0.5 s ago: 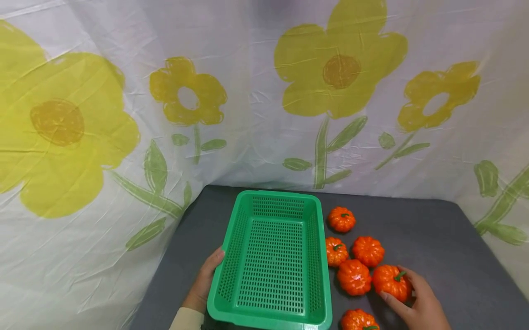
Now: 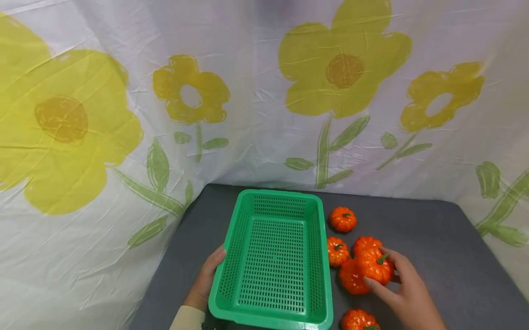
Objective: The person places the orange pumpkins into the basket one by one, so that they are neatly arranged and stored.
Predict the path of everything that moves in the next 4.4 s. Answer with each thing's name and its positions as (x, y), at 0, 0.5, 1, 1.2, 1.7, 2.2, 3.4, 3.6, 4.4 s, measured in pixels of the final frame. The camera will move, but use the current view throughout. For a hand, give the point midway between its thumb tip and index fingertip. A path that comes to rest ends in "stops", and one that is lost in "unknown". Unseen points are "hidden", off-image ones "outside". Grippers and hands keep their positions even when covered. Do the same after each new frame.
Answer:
orange pumpkin: (375, 267) (339, 253) (317, 246) (314, 242) (299, 234) (294, 225) (260, 219) (260, 215) (261, 225)
right hand: (365, 260) (331, 251) (308, 243) (305, 239) (291, 230) (286, 222) (254, 217) (254, 213) (255, 225)

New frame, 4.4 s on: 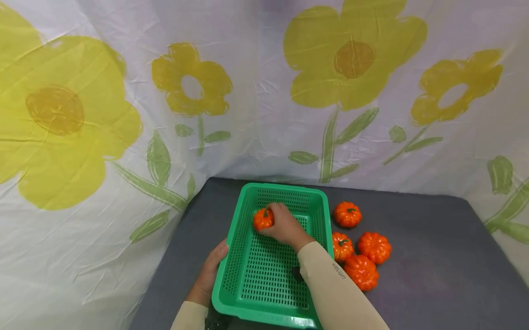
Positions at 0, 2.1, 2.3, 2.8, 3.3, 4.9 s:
right hand: (258, 220) (272, 193) (278, 191) (288, 195) (295, 200) (351, 217)

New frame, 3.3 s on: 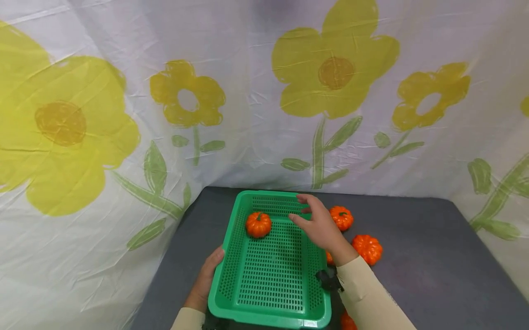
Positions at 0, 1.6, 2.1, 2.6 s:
right hand: (288, 204) (342, 219) (350, 229) (360, 237)

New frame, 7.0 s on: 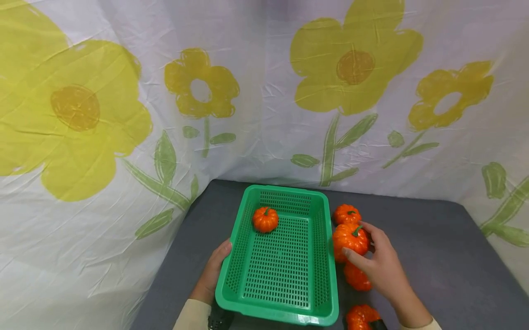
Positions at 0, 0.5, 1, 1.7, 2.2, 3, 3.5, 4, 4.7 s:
orange pumpkin: (350, 240) (325, 234) (308, 224) (296, 217) (295, 213) (294, 212) (293, 217) (292, 220) (293, 221)
right hand: (346, 234) (320, 228) (303, 218) (291, 211) (290, 207) (290, 207) (289, 212) stops

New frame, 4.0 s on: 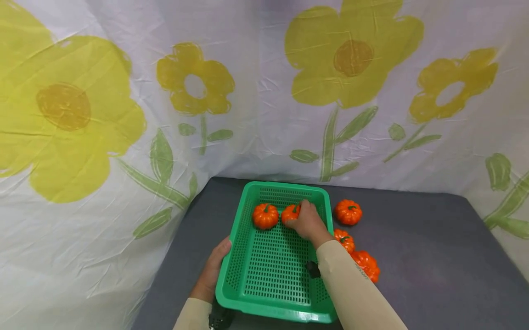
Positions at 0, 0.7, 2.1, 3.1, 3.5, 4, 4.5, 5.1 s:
right hand: (288, 212) (288, 210) (293, 202) (309, 213) (322, 222) (338, 235) (351, 268) (354, 306)

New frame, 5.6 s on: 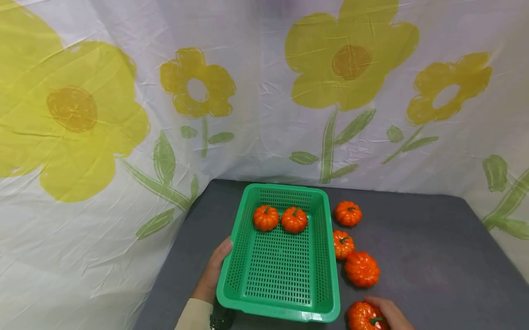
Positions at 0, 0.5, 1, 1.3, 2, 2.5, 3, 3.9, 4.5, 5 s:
orange pumpkin: (366, 317) (370, 315) (370, 299) (364, 289) (345, 276) (327, 265) (300, 253) (282, 226) (268, 222) (258, 233)

